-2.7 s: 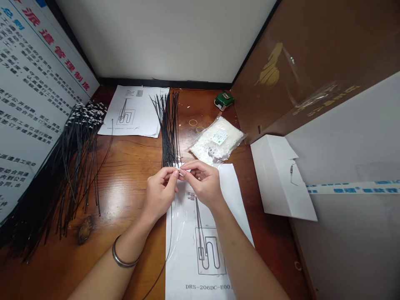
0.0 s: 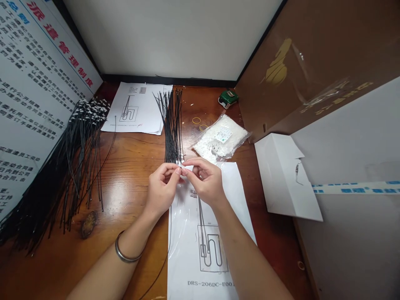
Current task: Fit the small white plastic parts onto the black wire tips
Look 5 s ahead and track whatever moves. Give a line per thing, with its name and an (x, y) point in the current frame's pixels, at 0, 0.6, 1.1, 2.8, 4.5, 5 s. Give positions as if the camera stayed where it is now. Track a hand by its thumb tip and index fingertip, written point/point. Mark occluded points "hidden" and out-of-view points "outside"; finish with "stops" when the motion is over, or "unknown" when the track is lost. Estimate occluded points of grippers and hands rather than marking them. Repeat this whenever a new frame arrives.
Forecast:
left hand: (182, 169)/(181, 171) (181, 169)/(183, 170) (181, 169)/(182, 170) (146, 158)/(144, 157) unknown
right hand: (184, 169)/(182, 167) (185, 168)/(180, 169) (186, 167)/(181, 169) (218, 151)/(215, 148) stops

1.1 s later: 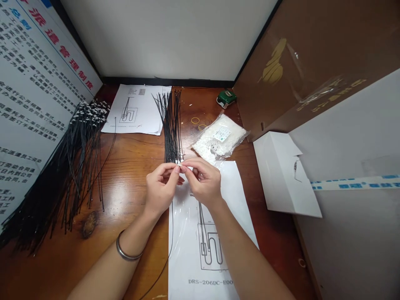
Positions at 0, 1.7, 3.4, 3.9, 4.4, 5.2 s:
black wire: hidden hidden hidden (124, 218) (172, 228) (168, 211)
small white plastic part: hidden hidden hidden (217, 145) (210, 143) (188, 152)
left hand: (180, 168)/(181, 169) (146, 158)/(143, 157) unknown
right hand: (185, 166)/(180, 168) (217, 150)/(214, 148) (218, 148)/(214, 149) (217, 150)/(215, 147) (212, 145)/(207, 143) (189, 153)/(187, 152)

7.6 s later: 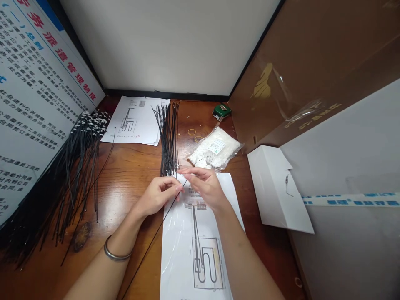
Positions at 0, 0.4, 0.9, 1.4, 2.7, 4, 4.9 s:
black wire: (159, 228) (157, 229) (157, 229) (155, 230) (151, 230) (150, 230) (153, 229)
small white plastic part: (178, 171) (180, 170) (183, 172) (181, 176) (181, 179) (184, 177) (182, 176)
left hand: (184, 186)/(180, 197) (184, 184)/(179, 192) (179, 176)/(182, 178) (180, 176)/(179, 183) (182, 180)/(180, 192) (183, 180)/(180, 191) (180, 178)/(182, 184)

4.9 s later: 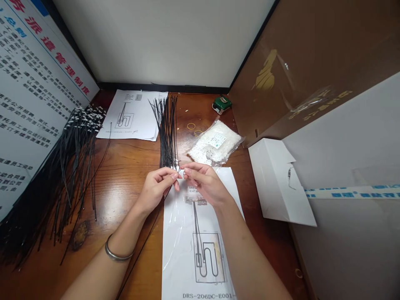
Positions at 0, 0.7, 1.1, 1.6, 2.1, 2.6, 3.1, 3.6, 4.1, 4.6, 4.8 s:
left hand: (179, 174)/(182, 180) (185, 174)/(182, 178) (182, 171)/(183, 179) (182, 172)/(181, 182) (182, 173)/(181, 178) (180, 172)/(179, 174) stops

